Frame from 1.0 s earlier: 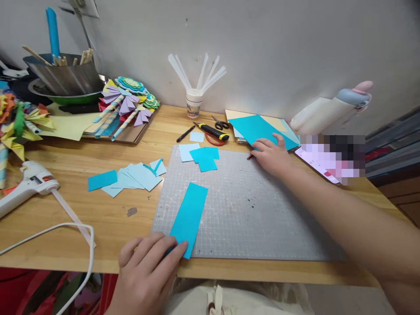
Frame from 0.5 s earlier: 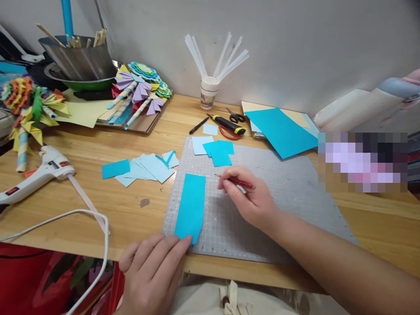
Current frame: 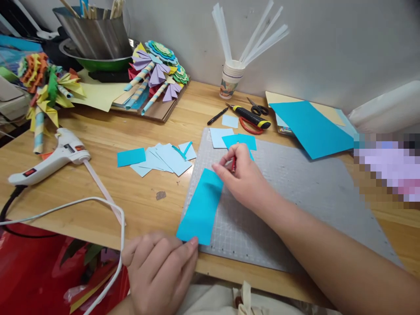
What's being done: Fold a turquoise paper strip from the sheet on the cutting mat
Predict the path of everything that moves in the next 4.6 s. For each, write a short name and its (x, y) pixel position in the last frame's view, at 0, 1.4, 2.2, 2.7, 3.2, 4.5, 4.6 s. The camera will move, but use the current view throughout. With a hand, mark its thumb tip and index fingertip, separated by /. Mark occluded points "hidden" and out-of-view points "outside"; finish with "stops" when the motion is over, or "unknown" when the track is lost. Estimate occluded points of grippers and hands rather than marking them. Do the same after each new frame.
red pencil: (233, 164) (232, 183) (232, 183) (229, 179) (228, 175) (226, 172) (232, 166)
left hand: (188, 238)/(195, 248) (182, 263)/(188, 243) (181, 262)/(189, 242) (181, 260)/(189, 244) (183, 259)/(193, 244) (192, 257)/(199, 242) (197, 252)/(197, 244)
right hand: (215, 167)/(229, 162) (213, 189)/(226, 184) (211, 189)/(225, 184) (214, 187)/(221, 182) (214, 184)/(220, 177) (216, 178)/(219, 171) (224, 167)/(224, 162)

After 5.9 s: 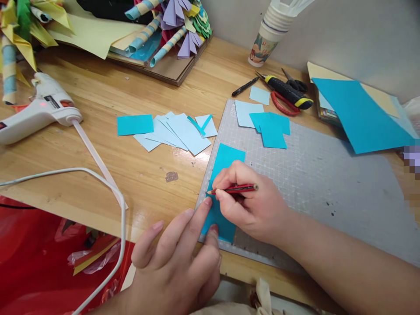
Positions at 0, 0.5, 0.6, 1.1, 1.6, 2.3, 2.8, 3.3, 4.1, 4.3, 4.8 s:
turquoise paper strip: (222, 171) (215, 203) (213, 203) (213, 203) (213, 202) (221, 194) (223, 203) (269, 206) (328, 193) (330, 199) (326, 186)
red pencil: (234, 190) (234, 190) (234, 189) (235, 189) (234, 190) (282, 163) (248, 154) (395, 174) (370, 165) (382, 156) (382, 156)
left hand: (211, 248)/(213, 237) (210, 252)/(213, 235) (206, 249)/(210, 234) (196, 248)/(209, 232) (196, 249)/(211, 233) (199, 246)/(213, 232) (195, 247)/(214, 232) (237, 226)/(220, 198) (333, 209)/(322, 210) (326, 193)/(320, 186) (330, 213)/(328, 210)
right hand: (217, 195)/(224, 197) (219, 196)/(227, 198) (219, 195)/(228, 198) (217, 193)/(226, 197) (217, 194)/(227, 196) (258, 153)/(248, 158) (214, 171)/(231, 152) (312, 192)/(324, 167) (364, 167)/(341, 151) (348, 187)/(330, 172) (329, 190)/(322, 180)

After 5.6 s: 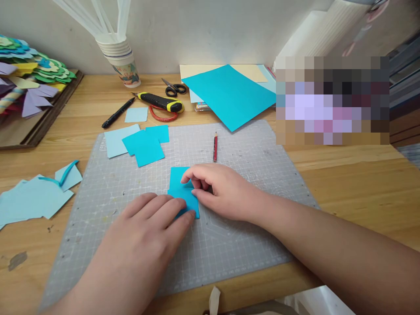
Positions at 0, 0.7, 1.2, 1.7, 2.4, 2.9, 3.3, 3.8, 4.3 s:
turquoise paper strip: (183, 192) (184, 190) (184, 190) (184, 191) (184, 191) (183, 191) (185, 195) (186, 195) (185, 183)
left hand: (166, 226)/(192, 220) (165, 227)/(194, 220) (164, 225)/(191, 220) (164, 224)/(193, 220) (165, 235)/(196, 222) (170, 244)/(202, 223) (178, 235)/(187, 228) (178, 219)/(178, 215) (183, 210)/(195, 199)
right hand: (198, 190)/(184, 187) (204, 177)/(188, 178) (203, 176)/(187, 180) (195, 183)/(186, 182) (193, 186)/(187, 184) (193, 186)/(187, 185) (192, 186)/(185, 185) (192, 187)/(186, 186) (208, 172)/(193, 168)

